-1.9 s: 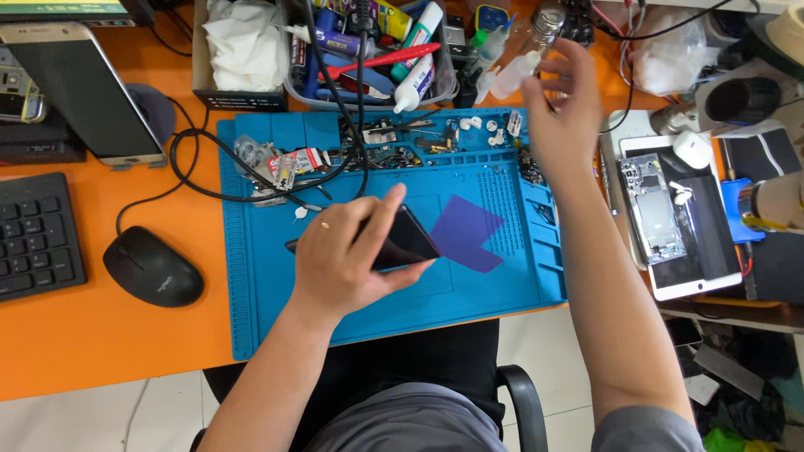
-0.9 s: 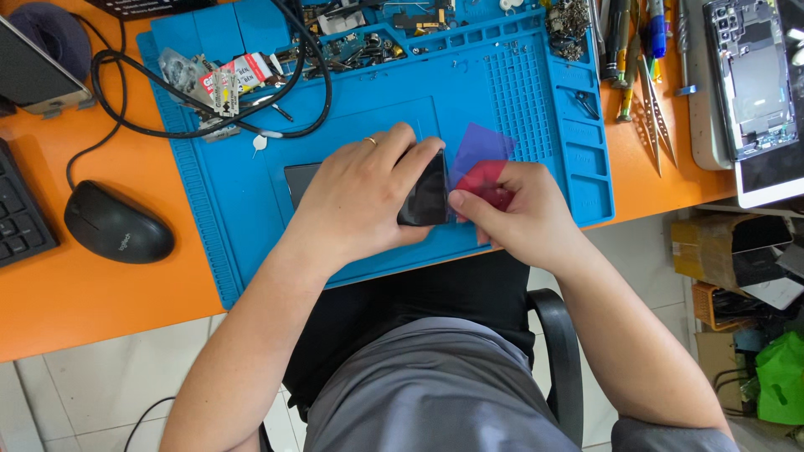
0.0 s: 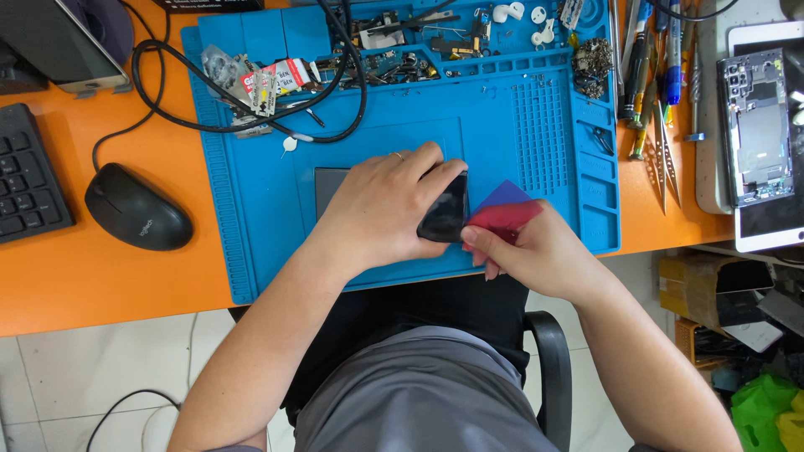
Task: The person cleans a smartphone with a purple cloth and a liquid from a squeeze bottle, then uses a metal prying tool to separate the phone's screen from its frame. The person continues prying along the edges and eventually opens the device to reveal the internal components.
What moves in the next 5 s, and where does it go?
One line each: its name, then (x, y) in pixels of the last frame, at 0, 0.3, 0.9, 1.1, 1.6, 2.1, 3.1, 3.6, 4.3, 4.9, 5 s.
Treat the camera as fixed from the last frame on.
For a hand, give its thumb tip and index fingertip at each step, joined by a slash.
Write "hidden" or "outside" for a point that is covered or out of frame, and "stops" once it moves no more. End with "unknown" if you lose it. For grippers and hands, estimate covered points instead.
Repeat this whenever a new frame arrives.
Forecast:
black smartphone: (400, 203) (435, 192) (405, 221) (407, 221) (400, 227) (402, 237) (398, 235) (400, 238) (399, 245) stops
thin purple plastic sheet: (500, 216) (514, 235) (484, 315) (478, 319) (486, 307) (481, 317) (495, 331) (484, 309) (479, 306) (489, 312) (504, 310)
left hand: (442, 240)/(460, 168) (488, 220)/(438, 115) (454, 253)/(416, 234) (449, 243)/(416, 242) (439, 254)/(417, 252) (401, 259)/(417, 245) (402, 249)/(412, 257) (406, 249)/(406, 267) (410, 239)/(414, 259) (391, 270)/(395, 295) (392, 275)/(386, 305)
right hand: (468, 231)/(473, 260) (495, 228)/(500, 231) (460, 253)/(476, 240) (461, 255)/(479, 242) (451, 259)/(471, 249) (443, 261)/(459, 251) (463, 276)/(451, 253) (451, 261)/(444, 246) (449, 258)/(442, 245) (462, 271)/(445, 257) (469, 276)/(453, 259)

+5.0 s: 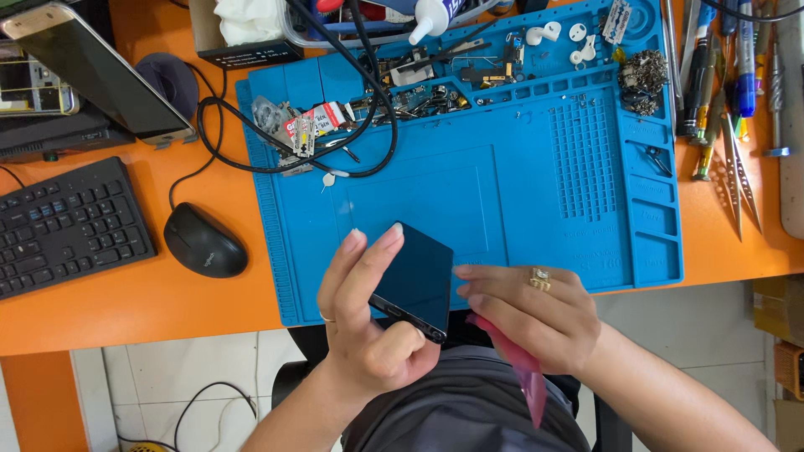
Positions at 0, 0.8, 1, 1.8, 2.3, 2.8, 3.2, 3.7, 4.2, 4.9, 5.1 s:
thin purple plastic sheet: (518, 364) (517, 386) (550, 311) (493, 337) (458, 354) (463, 358) (452, 356) (459, 357) (514, 371) (466, 373) (463, 373)
left hand: (412, 314)/(406, 344) (408, 312)/(414, 336) (406, 312)/(411, 336) (402, 312)/(419, 331) (415, 319)/(413, 310) (408, 336)/(373, 262) (408, 339)/(379, 264) (410, 335)/(385, 259) (414, 328)/(394, 270) (408, 306)/(409, 331) (418, 306)/(413, 328)
right hand: (484, 324)/(469, 303) (476, 340)/(463, 321) (515, 302)/(478, 278) (496, 347)/(485, 323) (470, 374)/(466, 353) (486, 401)/(461, 344) (476, 433)/(458, 347) (474, 389)/(460, 349) (523, 366)/(499, 346) (480, 442)/(466, 363) (474, 433)/(462, 367)

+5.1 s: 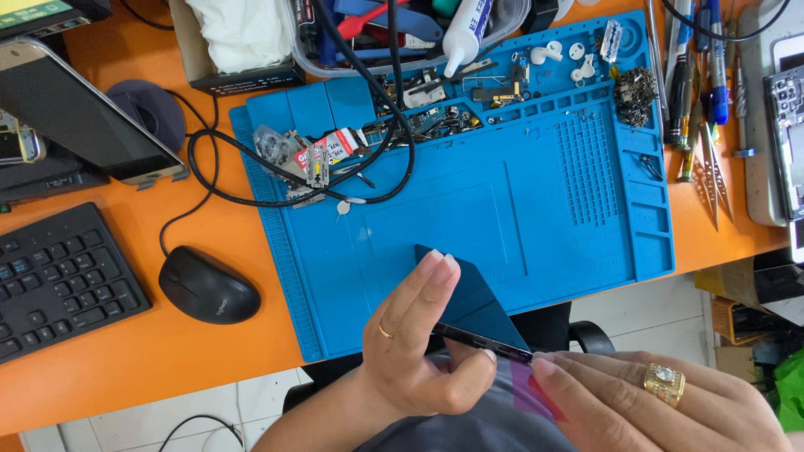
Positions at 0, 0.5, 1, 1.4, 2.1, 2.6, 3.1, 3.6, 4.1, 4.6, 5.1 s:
thin purple plastic sheet: (533, 389) (547, 386) (530, 382) (539, 379) (540, 377) (539, 378) (516, 345) (519, 367) (523, 376) (538, 358) (524, 374)
left hand: (477, 328)/(487, 354) (473, 349)/(472, 290) (470, 347)/(464, 282) (473, 353)/(479, 326) (465, 360)/(448, 278) (477, 361)/(466, 293) (449, 361)/(435, 268) (447, 366)/(397, 282) (470, 334)/(424, 281) (449, 327)/(442, 339) (462, 340)/(464, 355)
right hand: (553, 446)/(535, 384) outside/(545, 381) (551, 441)/(531, 369) (561, 441)/(535, 372) (570, 387)/(538, 347) (573, 432)/(537, 354) (536, 338)/(525, 322) (551, 352)/(540, 331) (534, 375)/(518, 354) (531, 362)/(520, 357) (524, 386)/(513, 367)

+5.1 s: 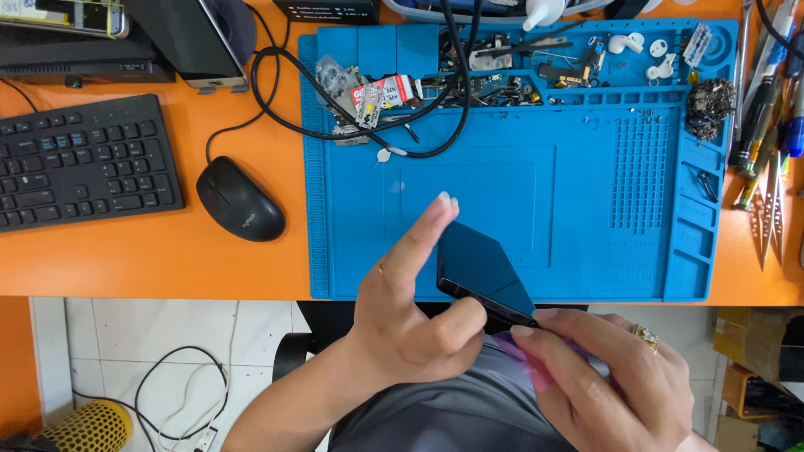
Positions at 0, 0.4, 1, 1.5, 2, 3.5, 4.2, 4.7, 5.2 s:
black smartphone: (481, 274) (481, 280) (500, 264) (502, 268) (494, 271) (494, 280) (502, 275) (498, 274) (496, 272)
thin purple plastic sheet: (528, 360) (608, 353) (575, 343) (642, 223) stops
metal tweezers: (770, 211) (770, 211) hidden hidden hidden (705, 350) (718, 336) (698, 302) (707, 283)
left hand: (478, 300)/(478, 312) (481, 311)/(469, 336) (511, 325)/(489, 328) (517, 325)/(485, 323) (506, 306)/(474, 334) (490, 329)/(510, 334) (518, 298)/(509, 331) (523, 299)/(491, 330) (527, 304)/(485, 330)
right hand: (530, 360)/(524, 338) (606, 329)/(603, 321) (593, 312)/(582, 307) (751, 196)/(766, 163) outside/(798, 277) (614, 373)/(644, 347) (606, 364)/(630, 341) (604, 347)/(644, 329) (594, 333)/(625, 310)

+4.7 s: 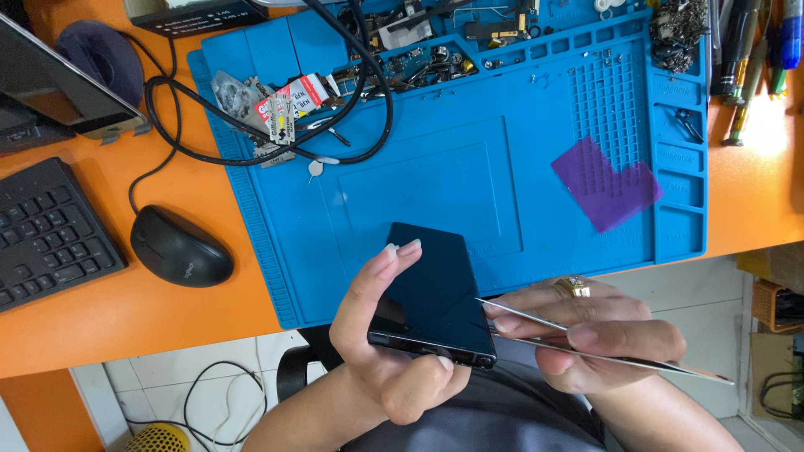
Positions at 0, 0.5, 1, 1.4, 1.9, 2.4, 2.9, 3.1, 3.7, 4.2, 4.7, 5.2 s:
thin purple plastic sheet: (605, 186) (605, 186) (605, 186) (605, 186) (606, 181) (624, 245) (543, 368) (528, 368) (498, 340) (485, 301) (474, 269) (494, 292)
metal tweezers: (605, 348) (599, 329) (738, 279) (722, 150) (715, 155) stops
left hand: (461, 318)/(431, 358) (464, 324)/(426, 357) (453, 320)/(423, 364) (438, 327)/(414, 371) (432, 344)/(418, 369) (430, 321)/(409, 371) (424, 312)/(415, 366) (425, 301)/(423, 363) (418, 343)/(391, 303) (436, 320)/(432, 348) (421, 303)/(430, 326) (426, 333)/(432, 320)
right hand: (550, 362)/(590, 337) (539, 345)/(570, 315) (757, 285)/(672, 292) (720, 155)/(747, 144) (604, 207)/(641, 154) (637, 254)/(640, 249) (578, 400)/(563, 347) (564, 413)/(546, 344) (516, 364)/(514, 334) (490, 319)/(482, 297) (480, 262)/(477, 257) (475, 261)/(472, 248)

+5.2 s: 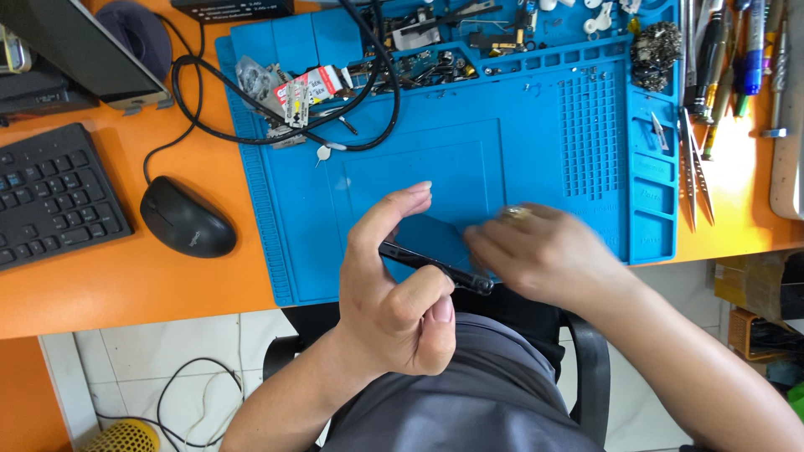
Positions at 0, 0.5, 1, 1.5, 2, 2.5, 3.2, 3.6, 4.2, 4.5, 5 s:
black smartphone: (431, 251) (433, 252) (440, 251) (433, 254) (425, 262) (429, 252) (382, 184) (329, 186) (319, 197) (319, 198) (351, 223)
thin purple plastic sheet: (492, 270) (510, 294) (493, 309) (485, 313) (467, 289) (470, 233) (473, 157) stops
translucent squeeze bottle with needle tip: hidden hidden hidden hidden hidden hidden hidden (642, 48) (488, 202) (490, 206) (558, 140)
left hand: (432, 293)/(439, 279) (434, 295)/(427, 304) (445, 317)/(432, 309) (442, 317)/(429, 323) (427, 319)/(416, 327) (494, 288)/(425, 303) (392, 124)/(327, 131) (324, 122)/(277, 127) (309, 138)/(267, 140) (306, 143)/(268, 143) (375, 190)/(331, 180)
right hand: (476, 245)/(474, 234) (519, 284)/(515, 270) (521, 292)/(513, 280) (517, 312)/(505, 295) (478, 271)/(485, 265) (476, 273)/(473, 244) outside (609, 79)/(634, 19) (468, 228)/(472, 175) (472, 231)/(478, 179) (544, 153)/(588, 114)

